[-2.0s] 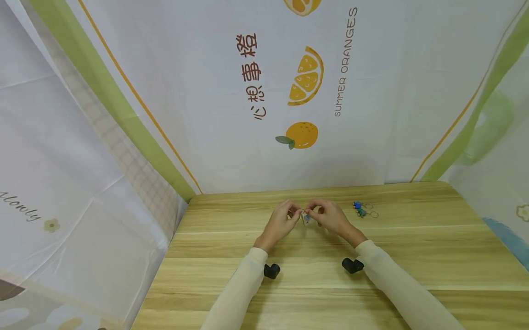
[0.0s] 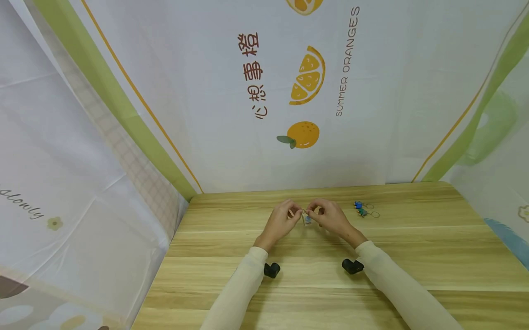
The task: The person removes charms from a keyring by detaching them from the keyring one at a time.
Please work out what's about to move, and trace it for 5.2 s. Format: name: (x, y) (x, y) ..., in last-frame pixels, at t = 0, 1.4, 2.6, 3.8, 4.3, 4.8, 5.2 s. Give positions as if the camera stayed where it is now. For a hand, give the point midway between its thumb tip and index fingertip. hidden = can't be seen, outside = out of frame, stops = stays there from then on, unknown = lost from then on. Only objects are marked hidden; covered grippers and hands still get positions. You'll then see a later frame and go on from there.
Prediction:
silver key on a keyring: (303, 218) (302, 217) (300, 216) (295, 212) (292, 212) stops
pale blue and white figurine charm: (308, 220) (307, 220) (309, 218) (316, 216) (318, 216) (318, 215) (323, 209)
left hand: (299, 212) (299, 213) (296, 212) (293, 207) (290, 206) stops
right hand: (302, 213) (301, 213) (302, 211) (309, 211) (311, 208) (314, 206) (319, 201)

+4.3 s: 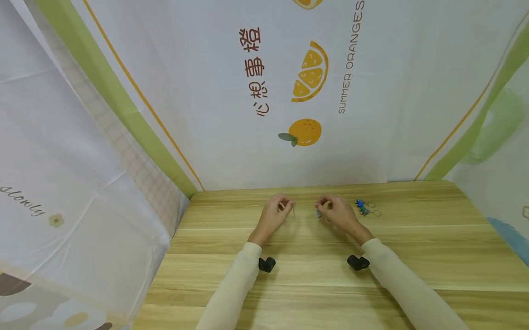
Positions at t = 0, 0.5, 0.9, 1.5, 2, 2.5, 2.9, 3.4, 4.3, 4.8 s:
silver key on a keyring: (293, 210) (291, 211) (290, 211) (289, 211) (288, 210) (286, 210) (283, 208) (278, 210) (272, 216) (270, 216)
pale blue and white figurine charm: (319, 214) (320, 214) (325, 208) (335, 197) (343, 193) (350, 193) (355, 192) (358, 192) (361, 194) (363, 195)
left hand: (291, 204) (288, 204) (287, 204) (286, 204) (282, 202) (279, 202) (275, 202) (270, 204) (263, 211) (261, 212)
right hand: (312, 206) (315, 204) (321, 199) (332, 189) (341, 185) (350, 183) (356, 182) (361, 184) (368, 188) (373, 190)

